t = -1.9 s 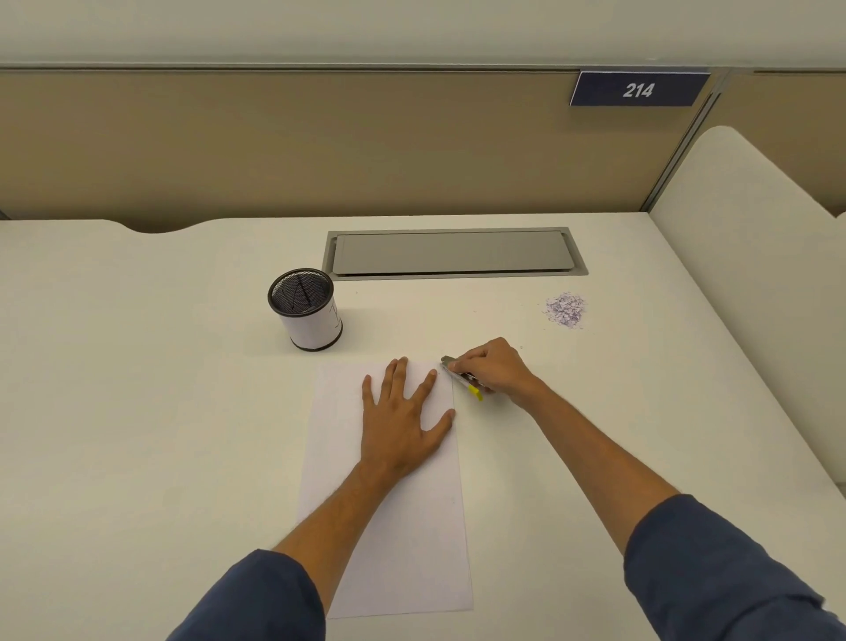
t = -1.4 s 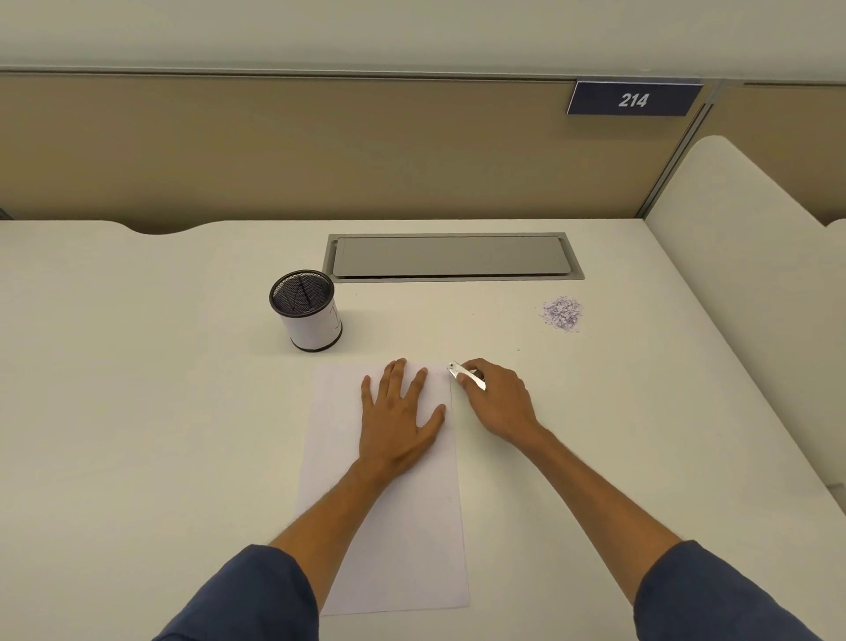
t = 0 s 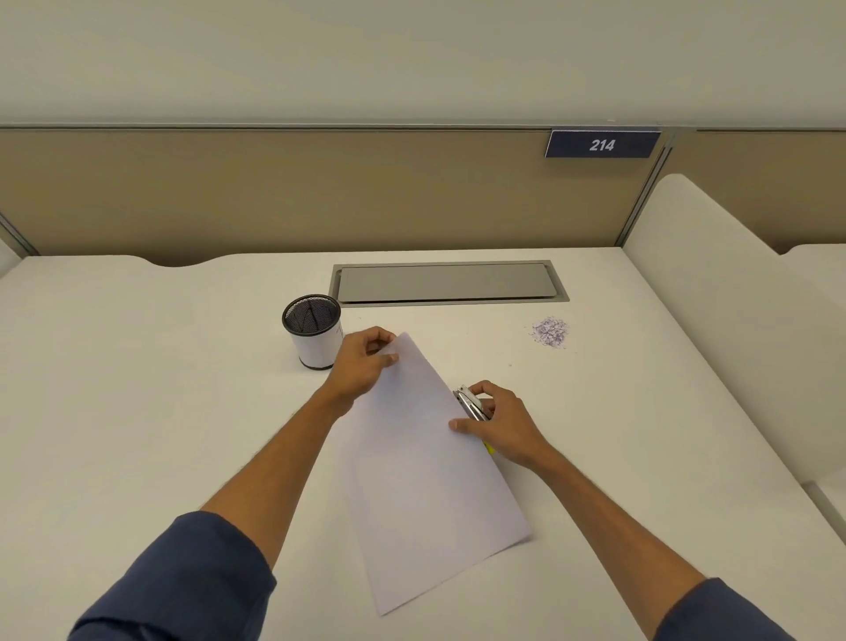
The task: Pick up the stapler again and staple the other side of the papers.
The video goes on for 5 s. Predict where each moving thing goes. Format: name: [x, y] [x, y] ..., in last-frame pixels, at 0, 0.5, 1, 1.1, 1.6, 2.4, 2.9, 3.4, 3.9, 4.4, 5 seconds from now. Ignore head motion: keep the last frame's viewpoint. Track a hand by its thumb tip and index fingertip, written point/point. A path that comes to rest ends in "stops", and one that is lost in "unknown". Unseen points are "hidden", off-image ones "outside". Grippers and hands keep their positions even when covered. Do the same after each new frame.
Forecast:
printed white paper sheets: [423, 465] [462, 322] [460, 435] [459, 448] [451, 447] [439, 451] [436, 445] [426, 417] stops
silver and yellow stapler: [475, 411] [513, 334] [433, 490] [428, 506] [408, 475] [355, 461] [342, 451] [341, 449] [351, 461] [368, 452] [373, 451]
left hand: [392, 360]/[394, 348] [373, 300]/[378, 295] [352, 416]/[373, 411] [349, 433]/[368, 423] [354, 457]/[355, 419] [338, 460]/[339, 432] [329, 459]/[336, 438] [329, 460]/[337, 438] [330, 463]/[334, 442] [330, 450]/[340, 425] [337, 445]/[341, 449]
right hand: [452, 426]/[464, 406] [508, 349]/[502, 318] [442, 492]/[440, 486] [435, 502]/[429, 488] [401, 468]/[407, 479] [352, 452]/[359, 450] [339, 460]/[346, 449] [340, 458]/[347, 452] [347, 435]/[358, 461] [360, 444]/[369, 444] [368, 441]/[377, 447]

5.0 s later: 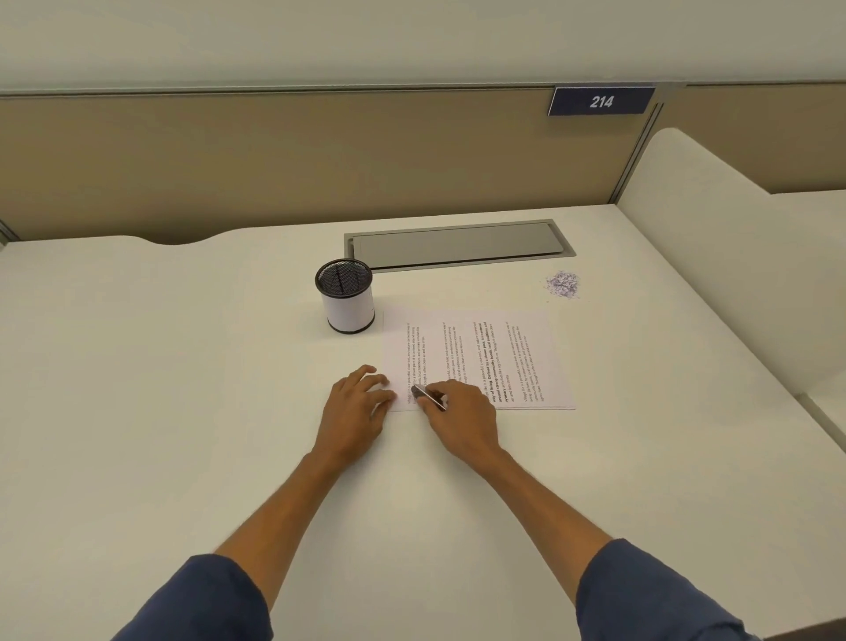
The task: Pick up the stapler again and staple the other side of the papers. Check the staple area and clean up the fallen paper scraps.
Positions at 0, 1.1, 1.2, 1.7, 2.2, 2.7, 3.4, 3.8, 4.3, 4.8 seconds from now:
printed white paper sheets: [473, 359] [478, 365] [479, 368] [473, 389] [474, 396] stops
silver and yellow stapler: [430, 397] [482, 316] [478, 305] [461, 297] [463, 293] stops
left hand: [387, 399]/[389, 403] [396, 385]/[405, 380] [404, 383]/[412, 376] [399, 395]/[412, 389] [408, 353]/[415, 359] [426, 341]/[442, 344] [439, 340]/[452, 344] [449, 349]/[460, 353] [450, 353]/[448, 359] [457, 383]/[410, 354]
right hand: [421, 390]/[427, 396] [478, 299]/[480, 303] [474, 289]/[474, 294] [464, 281]/[469, 295] [457, 285]/[456, 287] [432, 347]/[428, 338] [451, 338]/[444, 334] [459, 346]/[457, 343] [520, 316]/[518, 316] [583, 286]/[577, 287]

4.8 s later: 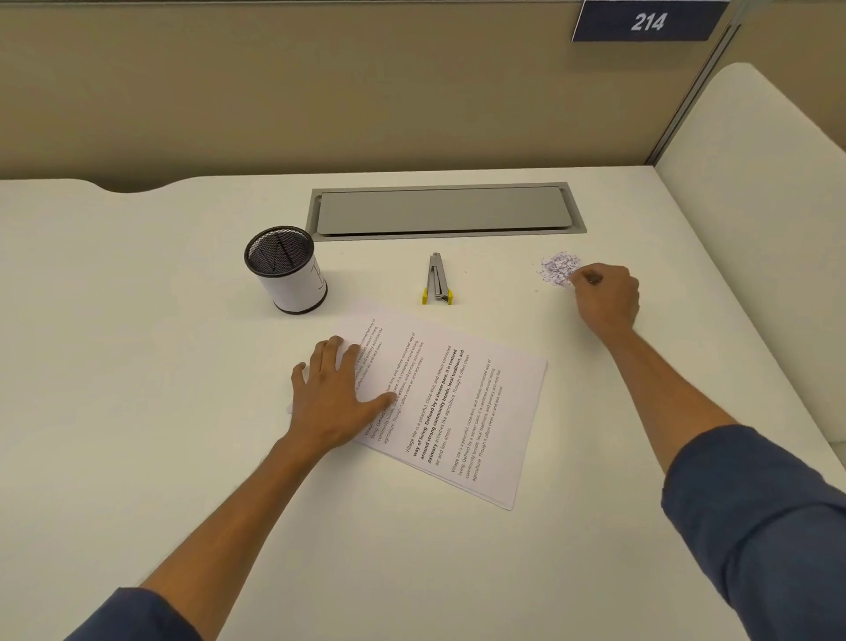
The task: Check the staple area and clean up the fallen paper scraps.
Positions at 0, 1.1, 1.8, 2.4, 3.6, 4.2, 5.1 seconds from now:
printed white paper sheets: [423, 399] [420, 402] [420, 406] [390, 362] [402, 367] [399, 358] [403, 403]
left hand: [393, 393]/[355, 345] [396, 406]/[347, 350] [397, 412]/[349, 350] [356, 366]/[355, 348] [361, 345]/[358, 308] [360, 344]/[358, 320] [354, 331]/[362, 333]
right hand: [579, 277]/[573, 277] [442, 369]/[469, 332] [450, 357]/[452, 343] [461, 340]/[457, 318] [453, 338]/[456, 321] [442, 354]/[441, 335] [439, 362]/[443, 351]

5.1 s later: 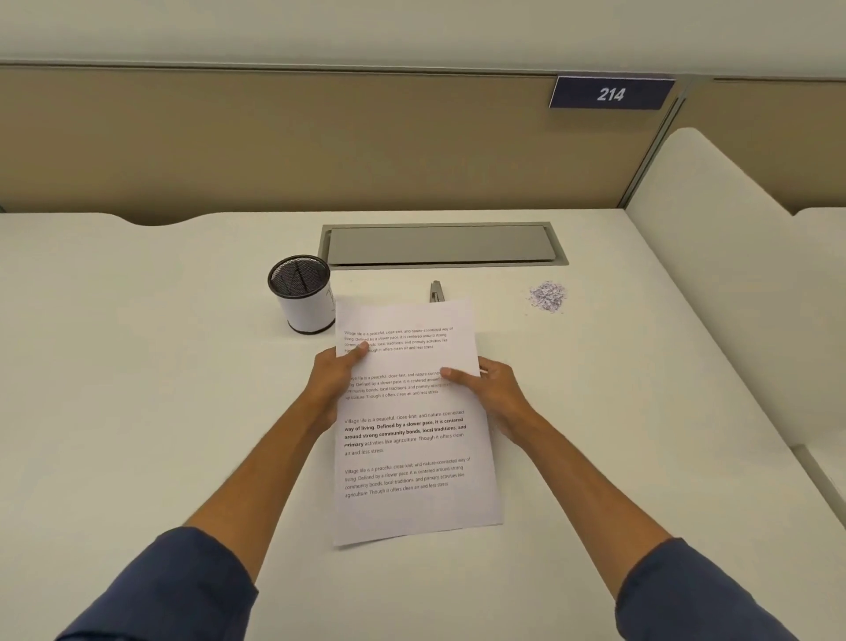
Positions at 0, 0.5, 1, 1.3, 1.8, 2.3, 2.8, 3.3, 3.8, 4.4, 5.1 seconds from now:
printed white paper sheets: [410, 412] [403, 421] [402, 415] [402, 413] [408, 414] [410, 414] [414, 419] [418, 417] [423, 419] [422, 426] [417, 426]
silver and yellow stapler: [436, 292] [436, 292] [431, 307] [434, 303] [438, 280] [422, 288] [407, 292] [402, 294] [399, 294] [420, 280] [429, 295]
left hand: [367, 347]/[373, 349] [365, 354]/[372, 360] [368, 344]/[373, 344] [361, 335]/[369, 334] [364, 334]/[370, 330] [368, 331]/[375, 328] [376, 327]/[387, 324] [384, 323]/[395, 318] [386, 325]/[398, 319] [380, 334]/[391, 329] [374, 339]/[386, 338]
right hand: [443, 373]/[446, 365] [465, 316]/[444, 297] [450, 303]/[427, 303] [441, 312]/[433, 293] [436, 266]/[424, 283] [415, 259]/[402, 300] [387, 308]/[389, 290] [383, 313]/[382, 298] [379, 308]/[380, 310] [394, 267]/[405, 272] [411, 289]/[444, 280]

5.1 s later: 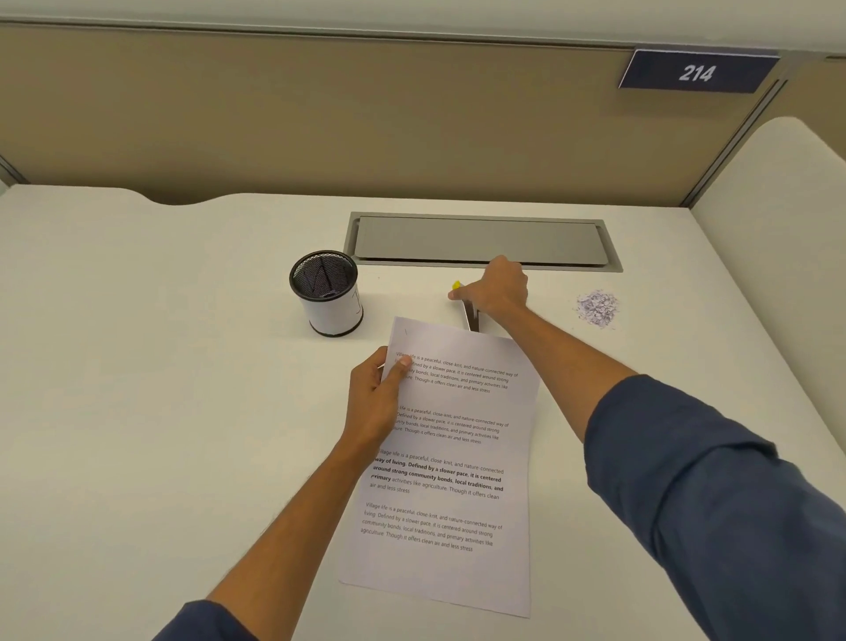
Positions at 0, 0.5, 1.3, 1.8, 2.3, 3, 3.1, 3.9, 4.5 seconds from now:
printed white paper sheets: [447, 457] [445, 455] [446, 484] [444, 457] [428, 449] [391, 455] [389, 461] [354, 451] [324, 446]
left hand: [404, 355]/[416, 353] [403, 354]/[416, 355] [450, 415]/[439, 350] [369, 342]/[404, 330] [337, 348]/[339, 334] [449, 585]/[402, 385] [457, 560]/[402, 390] [245, 430]/[280, 383] [230, 454]/[233, 415]
right hand: [445, 294]/[483, 286] [457, 256]/[482, 281] [463, 356]/[452, 350] [500, 396]/[467, 382] [526, 403]/[505, 416] [464, 386]/[444, 376] [436, 388]/[421, 372] [453, 408]/[476, 368] [394, 442]/[390, 430]

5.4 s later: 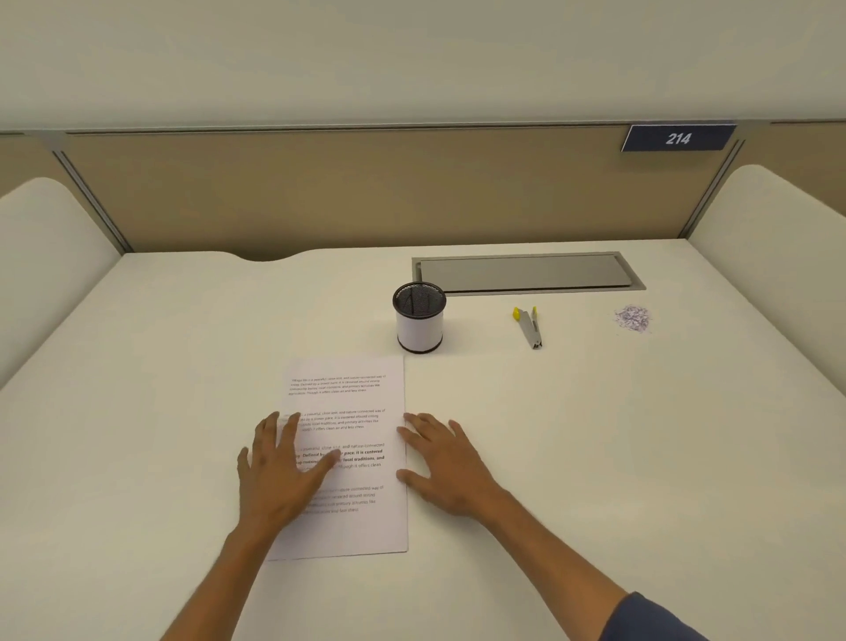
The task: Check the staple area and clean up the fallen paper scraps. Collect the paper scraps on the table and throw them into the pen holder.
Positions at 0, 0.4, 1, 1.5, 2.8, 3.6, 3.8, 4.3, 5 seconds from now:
printed white paper sheets: [341, 449] [313, 432] [305, 426] [293, 428] stops
left hand: [334, 451]/[294, 416] [312, 442]/[273, 409] [304, 431]/[263, 400] [378, 438]/[352, 411] [487, 431]/[464, 408] [491, 394]/[467, 364] stops
right hand: [399, 466]/[399, 422] [371, 446]/[371, 407] [365, 437]/[369, 396] [431, 424]/[429, 410] [571, 474]/[561, 453] [467, 296]/[465, 304] [443, 289]/[440, 298] [452, 288]/[447, 287] [512, 328]/[505, 333]

